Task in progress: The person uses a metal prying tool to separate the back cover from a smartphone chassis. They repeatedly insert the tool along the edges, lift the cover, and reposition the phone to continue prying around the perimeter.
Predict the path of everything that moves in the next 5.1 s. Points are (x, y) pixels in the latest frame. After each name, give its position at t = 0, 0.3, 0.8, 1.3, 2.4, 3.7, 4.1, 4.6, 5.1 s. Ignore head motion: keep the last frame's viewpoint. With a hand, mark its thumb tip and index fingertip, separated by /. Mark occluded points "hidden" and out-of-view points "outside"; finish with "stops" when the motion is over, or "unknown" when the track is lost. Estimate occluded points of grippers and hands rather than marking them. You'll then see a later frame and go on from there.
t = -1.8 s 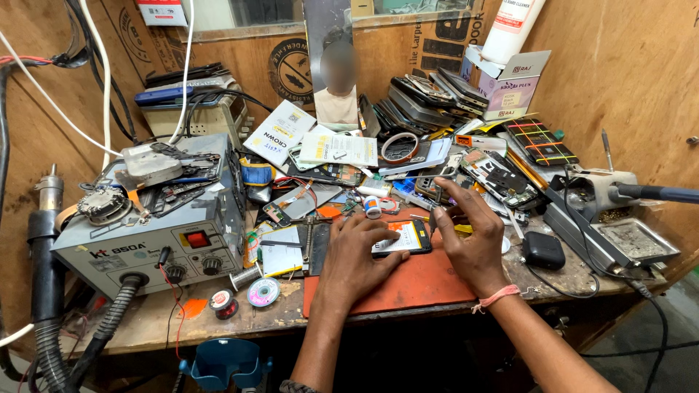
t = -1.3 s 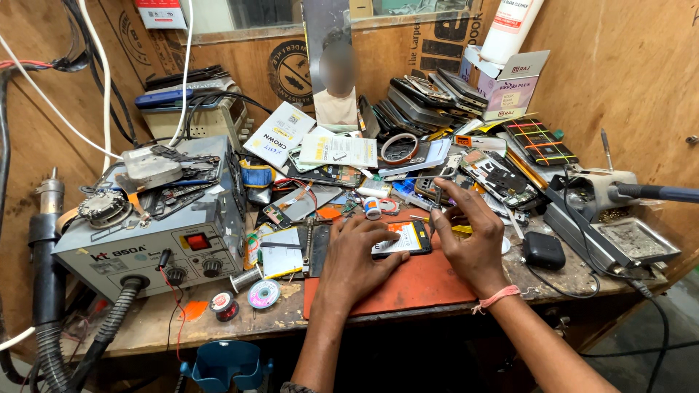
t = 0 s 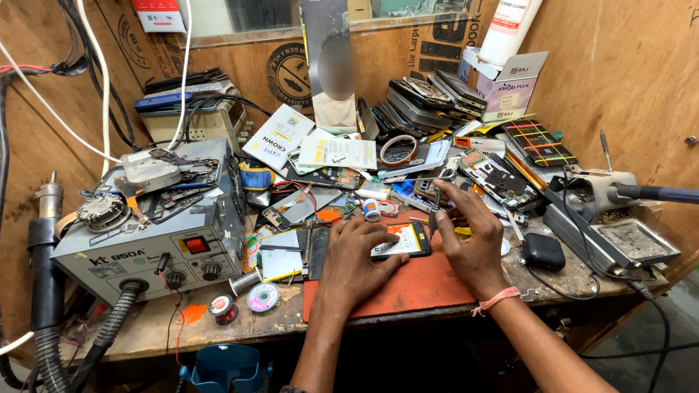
left hand: (406, 260)/(391, 242) (407, 261)/(392, 242) (407, 260)/(392, 242) (405, 260)/(392, 241) (408, 283)/(401, 233) (378, 228)/(378, 227) (385, 234)/(381, 230) (388, 243)/(380, 232) (388, 245)/(379, 233)

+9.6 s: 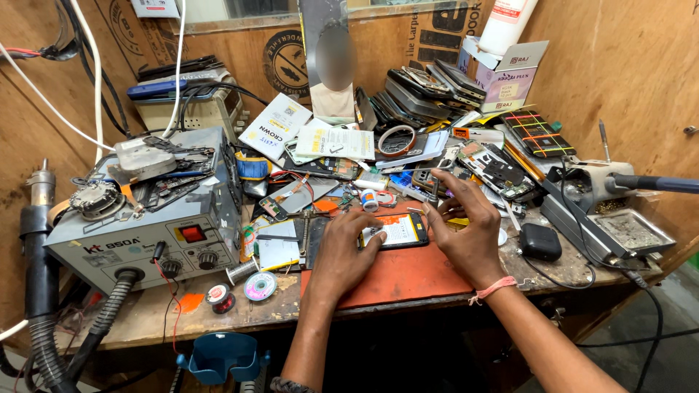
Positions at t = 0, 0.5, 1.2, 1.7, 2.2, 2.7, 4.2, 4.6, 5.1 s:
left hand: (382, 236)/(376, 224) (381, 235)/(377, 225) (383, 236)/(377, 225) (382, 236)/(375, 224) (383, 235)/(376, 224) (392, 244)/(386, 229) (372, 229)/(373, 224) (322, 226)/(314, 223) (319, 222)/(311, 218)
right hand: (430, 209)/(435, 172) (439, 204)/(435, 168) (430, 206)/(435, 172) (444, 205)/(438, 165) (438, 201)/(454, 165) (423, 209)/(430, 173) (427, 205)/(433, 172) (431, 202)/(440, 171) (445, 196)/(457, 167)

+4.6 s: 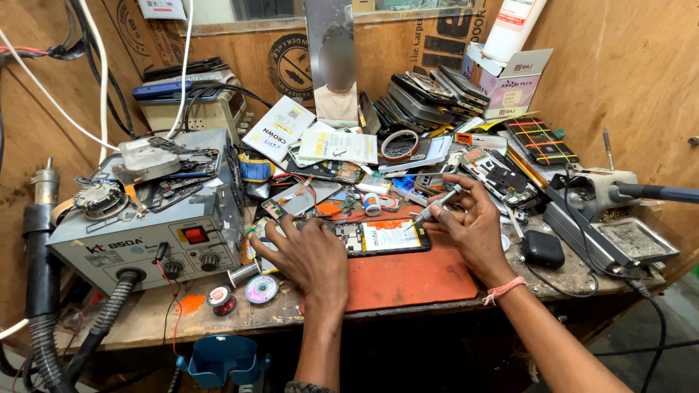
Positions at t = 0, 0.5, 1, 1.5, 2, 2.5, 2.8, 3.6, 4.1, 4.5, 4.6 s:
silver precision screwdriver: (435, 205) (448, 199) (460, 196) (432, 202) (428, 211) (424, 216) (431, 216) stops
flat metal tweezer-like prying tool: (516, 224) (516, 224) (516, 224) (516, 224) (516, 224) (516, 224) (516, 224) (516, 224) (504, 197) hidden hidden
left hand: (327, 230)/(319, 226) (324, 225)/(316, 221) (387, 242)/(376, 227) (394, 253)/(379, 215) (394, 253)/(379, 220) (389, 259)/(373, 212) (391, 257)/(370, 210) (392, 257)/(372, 213) stops
right hand: (436, 207)/(445, 177) (449, 201)/(463, 172) (453, 198)/(473, 169) (427, 215)/(437, 173) (426, 219)/(427, 199) (428, 225)/(424, 218) (488, 192)/(482, 178) (441, 208)/(440, 204) (495, 201)/(511, 191) (512, 225)/(519, 218) (510, 217)/(517, 215)

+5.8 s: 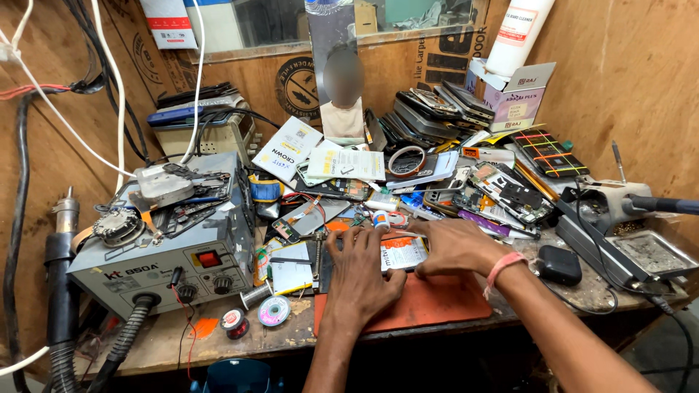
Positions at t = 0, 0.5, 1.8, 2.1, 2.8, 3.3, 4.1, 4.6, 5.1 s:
flat metal tweezer-like prying tool: (404, 231) (409, 218) (471, 221) (478, 223) (463, 232) (462, 233) stops
left hand: (394, 272)/(382, 228) (403, 273)/(379, 231) (402, 274)/(382, 233) (413, 281)/(384, 233) stops
right hand: (425, 273)/(410, 227) (421, 275)/(414, 217) (483, 210)/(468, 218) (486, 211)/(469, 224) (459, 221)/(452, 238) (457, 221)/(452, 237) (450, 225)/(446, 239) (445, 226)/(442, 241) (444, 227)/(442, 240)

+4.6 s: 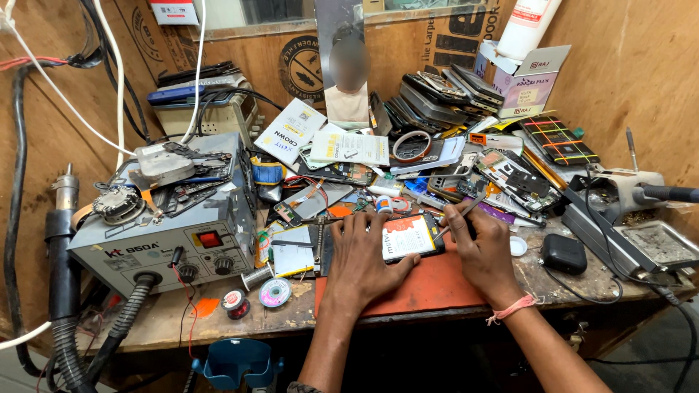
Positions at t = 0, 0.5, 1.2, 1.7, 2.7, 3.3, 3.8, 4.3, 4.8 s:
flat metal tweezer-like prying tool: (462, 215) (461, 215) (451, 202) (447, 211) (413, 224) (408, 233) (450, 214) (467, 194) (479, 204)
right hand: (449, 209)/(445, 224) (448, 210)/(446, 223) (437, 216)/(442, 216) (439, 218)/(434, 204) (421, 238)/(414, 223) (423, 242)/(422, 232) (437, 230)/(439, 225) (460, 207)/(451, 213) (474, 201)/(458, 204)

